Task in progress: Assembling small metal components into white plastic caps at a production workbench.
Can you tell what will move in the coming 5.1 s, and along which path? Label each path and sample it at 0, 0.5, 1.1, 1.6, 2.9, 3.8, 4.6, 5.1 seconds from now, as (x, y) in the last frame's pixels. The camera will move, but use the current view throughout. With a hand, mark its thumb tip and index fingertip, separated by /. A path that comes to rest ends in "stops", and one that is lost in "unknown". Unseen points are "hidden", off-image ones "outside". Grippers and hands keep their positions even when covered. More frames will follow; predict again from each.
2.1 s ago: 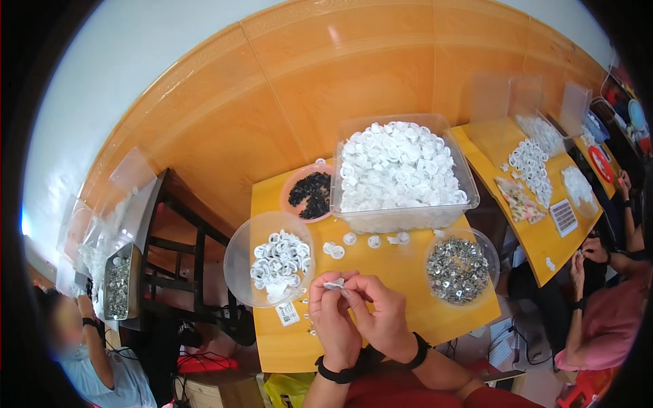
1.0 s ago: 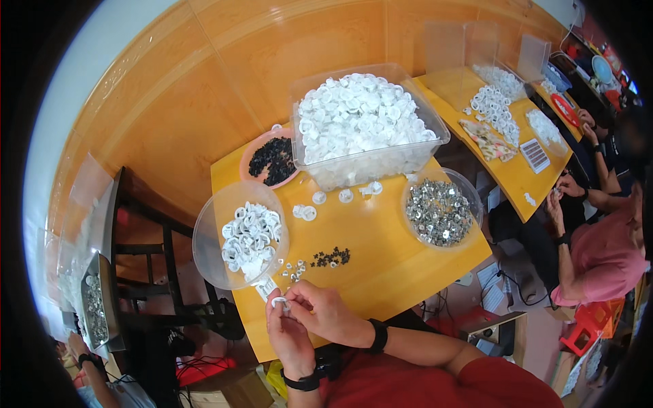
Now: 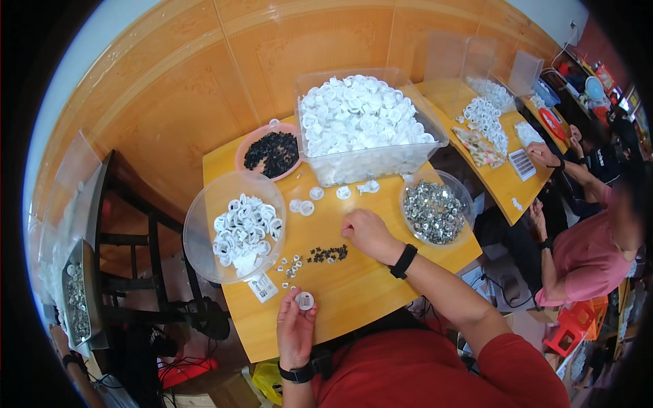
white plastic cap: (304, 301) (340, 284) (338, 292) (336, 296) (333, 299) (330, 298) (335, 296) (325, 287)
small black switch component: (344, 234) (333, 267) (330, 278) (331, 281) (336, 282) (329, 283) (334, 283) (333, 290)
left hand: (290, 301)/(296, 289) (328, 276)/(336, 272) (324, 281)/(329, 279) (325, 283)/(330, 280) (323, 287)/(330, 285) (319, 284)/(324, 286) (323, 286)/(328, 284) (305, 286)/(321, 275)
right hand: (346, 232)/(347, 230) (337, 267)/(332, 269) (338, 279)/(334, 276) (341, 281)/(336, 276) (343, 277)/(341, 275) (337, 287)/(339, 283) (344, 285)/(345, 280) (339, 292)/(341, 287)

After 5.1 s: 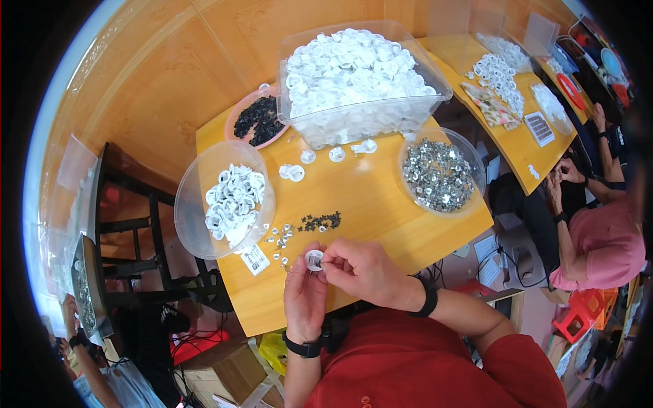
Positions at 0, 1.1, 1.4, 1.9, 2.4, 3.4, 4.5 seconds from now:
white plastic cap: (314, 260) (312, 256) (313, 261) (317, 262) (342, 265) hidden hidden
left hand: (295, 258)/(312, 246) (309, 265)/(307, 249) (318, 267)/(310, 255) (321, 269)/(315, 256) (338, 265)/(339, 255) (241, 291)/(234, 286) (235, 272)/(225, 270)
right hand: (327, 266)/(329, 261) (322, 262)/(329, 257) (321, 269)/(328, 265) (327, 268)/(326, 263) (357, 254)/(354, 248) (389, 243)/(385, 247) (385, 316)/(390, 306)

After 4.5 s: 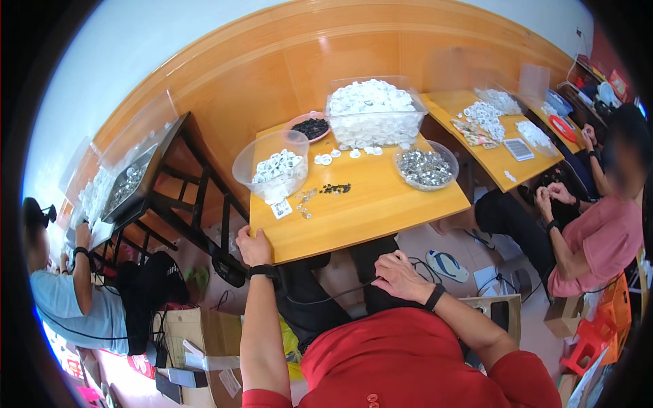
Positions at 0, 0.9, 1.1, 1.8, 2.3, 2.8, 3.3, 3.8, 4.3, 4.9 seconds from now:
white plastic cap: (318, 159) (318, 159) (318, 159) (318, 159) (331, 168) (347, 180) stops
left hand: (258, 229)/(249, 228) (267, 233)/(258, 228) (268, 234)/(258, 229) (270, 236)/(259, 231) (274, 247)/(262, 239) (274, 239)/(261, 235) (266, 241)/(255, 240) (268, 239)/(255, 237) (273, 230)/(258, 232) (272, 228)/(258, 232)
right hand: (375, 284)/(380, 275) (317, 320)/(325, 318) (340, 299)/(345, 297) (354, 160)/(360, 152) (329, 171)/(327, 157) (356, 190)/(354, 180) (368, 173)/(367, 168) (389, 160)/(393, 156) (384, 164)/(390, 158) (388, 160)/(388, 159)

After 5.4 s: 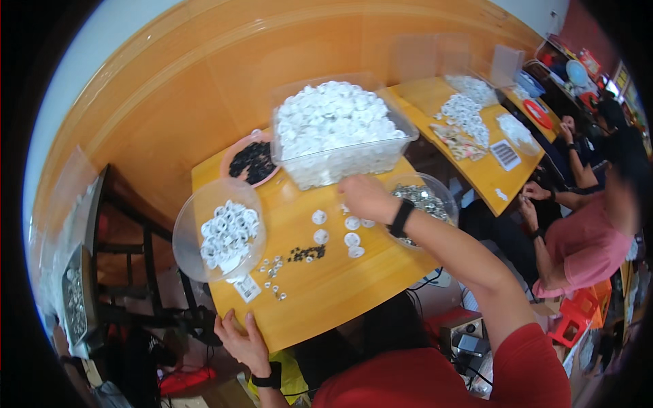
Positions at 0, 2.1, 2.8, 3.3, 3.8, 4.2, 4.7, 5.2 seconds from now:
white plastic cap: (356, 251) (332, 280) (293, 317) (305, 356) (298, 335) (294, 327) (297, 327) (301, 323)
left hand: (247, 316)/(231, 313) (284, 328)/(282, 319) (277, 321)/(293, 304) (289, 351)/(307, 338) (282, 339)/(300, 319) (278, 331)/(289, 316) (282, 328)/(292, 318) (284, 322)/(294, 313)
right hand: (350, 196)/(349, 195) (338, 280)/(332, 273) (309, 318)/(297, 300) (313, 363)/(287, 342) (302, 338)/(289, 321) (300, 324)/(289, 305) (288, 264)/(287, 263) (283, 270)/(281, 264)

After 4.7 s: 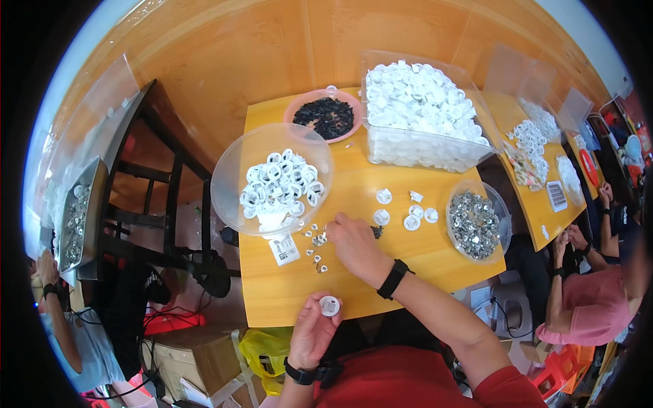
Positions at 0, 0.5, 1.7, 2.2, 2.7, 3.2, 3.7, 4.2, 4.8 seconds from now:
white plastic cap: (329, 306) (334, 302) (359, 304) (352, 301) (355, 297) (363, 290) (371, 290) (369, 288) (361, 288)
left hand: (314, 303)/(325, 294) (317, 297)/(329, 290) (356, 296)/(361, 292) (363, 294)/(362, 297) (361, 290)/(363, 293) (361, 293)/(356, 267) (370, 301)/(361, 281) (360, 295)/(358, 280) (357, 289)/(360, 278)
right hand: (335, 235)/(334, 234) (327, 240)/(327, 233) (369, 295)/(363, 293) (385, 294)/(384, 290) (379, 290)/(383, 287) (383, 289)/(387, 287) (385, 298)/(383, 293) (387, 288)/(385, 283) (373, 285)/(373, 285)

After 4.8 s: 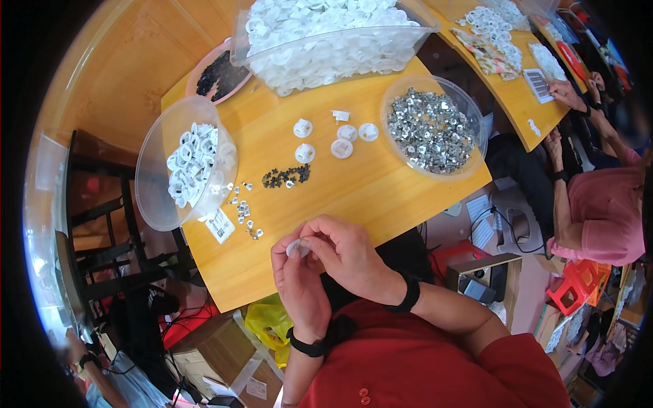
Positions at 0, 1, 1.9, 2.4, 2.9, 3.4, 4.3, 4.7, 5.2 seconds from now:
left hand: (292, 250)/(295, 236) (294, 255)/(300, 239) (296, 254)/(302, 243) (290, 255)/(296, 241) (291, 254)/(295, 237) (287, 260)/(286, 240) (284, 257)/(283, 240) (282, 257)/(282, 239) (288, 251)/(292, 240)
right hand: (310, 241)/(310, 240) (314, 248)/(312, 243) (312, 257)/(307, 249) (309, 255)/(304, 245) (308, 240)/(299, 234) (300, 161)/(301, 162) (307, 174)/(308, 175) (311, 177)/(310, 174) (313, 181)/(310, 176)

